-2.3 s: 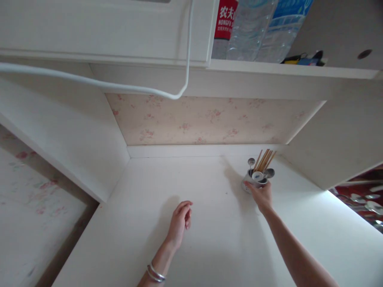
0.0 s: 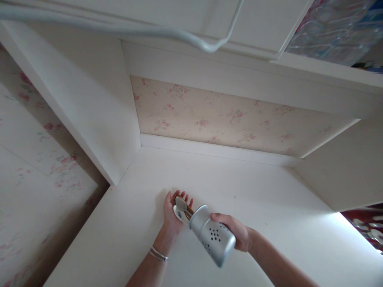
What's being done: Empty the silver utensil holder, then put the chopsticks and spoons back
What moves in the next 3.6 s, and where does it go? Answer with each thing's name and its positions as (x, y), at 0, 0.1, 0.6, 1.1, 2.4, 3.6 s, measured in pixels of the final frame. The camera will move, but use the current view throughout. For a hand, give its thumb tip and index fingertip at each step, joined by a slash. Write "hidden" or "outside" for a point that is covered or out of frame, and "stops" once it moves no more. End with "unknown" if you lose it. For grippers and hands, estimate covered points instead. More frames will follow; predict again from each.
silver utensil holder: (212, 237) (214, 234) (211, 241) (206, 246) (206, 254) (205, 258)
bunch of chopsticks and spoons: (183, 209) (182, 208) (182, 206) (181, 208) (181, 213) (175, 167)
left hand: (174, 192)/(178, 193) (173, 192)/(178, 193) (173, 191)/(176, 191) (179, 190)/(179, 192) (178, 192)/(181, 193) (189, 138)/(186, 141)
right hand: (211, 214)/(202, 226) (213, 211)/(204, 226) (213, 219)/(200, 232) (210, 223)/(194, 233) (213, 229)/(192, 240) (213, 240)/(191, 255)

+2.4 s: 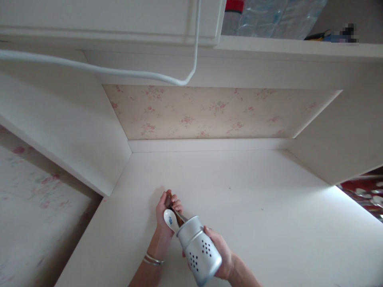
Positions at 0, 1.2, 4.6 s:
bunch of chopsticks and spoons: (172, 214) (157, 170) (166, 166)
left hand: (169, 193)/(171, 194) (167, 139)/(166, 142) (165, 159)/(165, 159)
right hand: (203, 225)/(185, 239) (206, 235)/(186, 254) (197, 245)/(180, 246)

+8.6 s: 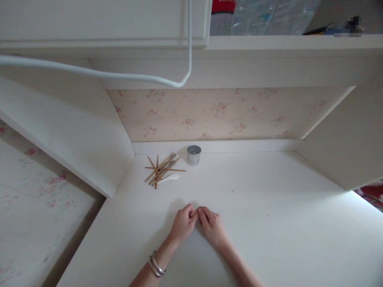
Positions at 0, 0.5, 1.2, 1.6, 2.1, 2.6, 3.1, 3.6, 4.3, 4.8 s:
silver utensil holder: (194, 155) (194, 155) (194, 155) (194, 155) (194, 155) (194, 155) (194, 155) (194, 155) (192, 156) (197, 169)
bunch of chopsticks and spoons: (162, 171) (162, 171) (162, 171) (162, 171) (166, 168) (164, 181) (158, 213) (160, 210) (159, 214) (159, 214)
left hand: (197, 211)/(192, 219) (197, 211)/(193, 219) (197, 211)/(193, 219) (192, 204)/(189, 209) (176, 165)/(175, 160) (178, 180)/(176, 172) (175, 213)/(174, 199) (175, 208)/(178, 195) (186, 265)/(190, 268) (188, 266)/(190, 273)
right hand: (200, 210)/(196, 217) (199, 211)/(197, 218) (199, 210)/(196, 217) (198, 211)/(195, 216) (198, 209)/(195, 214) (198, 210)/(195, 215) (196, 214)/(194, 218) (200, 200)/(197, 205) (194, 163)/(196, 154) (204, 173)/(203, 170)

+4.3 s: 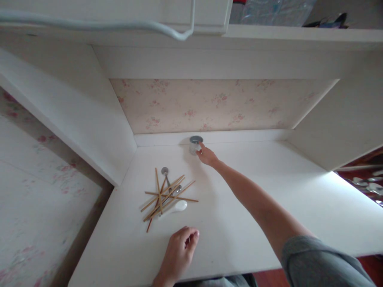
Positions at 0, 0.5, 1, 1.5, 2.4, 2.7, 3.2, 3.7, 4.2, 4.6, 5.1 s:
silver utensil holder: (196, 145) (201, 156) (212, 180) stops
wooden chopstick: (159, 191) (159, 191) (159, 191) (159, 191) (158, 192) (157, 191) (174, 171) (204, 154) (210, 166) stops
left hand: (198, 233)/(201, 237) (200, 234)/(202, 241) (205, 233)/(207, 237) (168, 188)/(166, 191) (162, 178)/(157, 185) (161, 180)/(158, 186) (176, 162)/(175, 166) (208, 151)/(207, 152) (213, 163)/(213, 165) (209, 167)/(209, 165) (208, 215)/(209, 219)
right hand: (198, 151)/(199, 143) (208, 159)/(208, 156) (221, 184)/(218, 181) (225, 190)/(224, 184) (228, 193)/(227, 190) (228, 194)/(226, 190) (228, 194)/(226, 191) (229, 193)/(226, 190) (228, 193)/(226, 190) (228, 194)/(226, 190) (213, 201)/(210, 201)

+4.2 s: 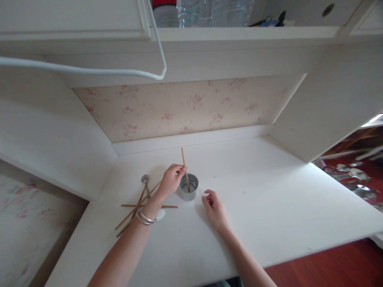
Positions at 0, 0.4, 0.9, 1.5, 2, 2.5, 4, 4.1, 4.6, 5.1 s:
wooden chopstick: hidden hidden (135, 204) (134, 206) (115, 209) (194, 157) (190, 170) stops
wooden chopstick: hidden hidden (140, 211) (140, 211) (140, 211) (140, 211) (142, 211) (143, 210) (148, 198) (167, 158)
left hand: (185, 168)/(187, 169) (181, 173)/(183, 171) (182, 224)/(184, 228) (176, 240)/(178, 246) (177, 246)/(181, 250) (180, 243)/(184, 248) (152, 209)/(154, 209) (150, 208)/(151, 208) (148, 198)/(150, 200) (170, 160)/(170, 158)
right hand: (204, 197)/(204, 194) (204, 198)/(204, 194) (184, 209)/(183, 209) (142, 204)/(144, 202) (131, 196)/(125, 194) (194, 159)/(194, 155) (205, 178)/(202, 176) (208, 182)/(205, 181) (210, 189)/(208, 187) (211, 189)/(209, 187)

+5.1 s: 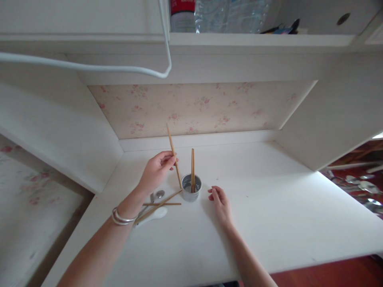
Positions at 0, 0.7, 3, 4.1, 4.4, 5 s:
wooden chopstick: (174, 156) (190, 170) stops
wooden chopstick: (160, 206) (160, 206) (152, 210) (194, 169) stops
left hand: (176, 158)/(177, 156) (191, 171)/(192, 173) unknown
right hand: (214, 190)/(212, 188) (214, 189)/(211, 188) (163, 196)/(154, 195) (195, 169)/(193, 166) (195, 167)/(193, 165) (195, 173)/(194, 169)

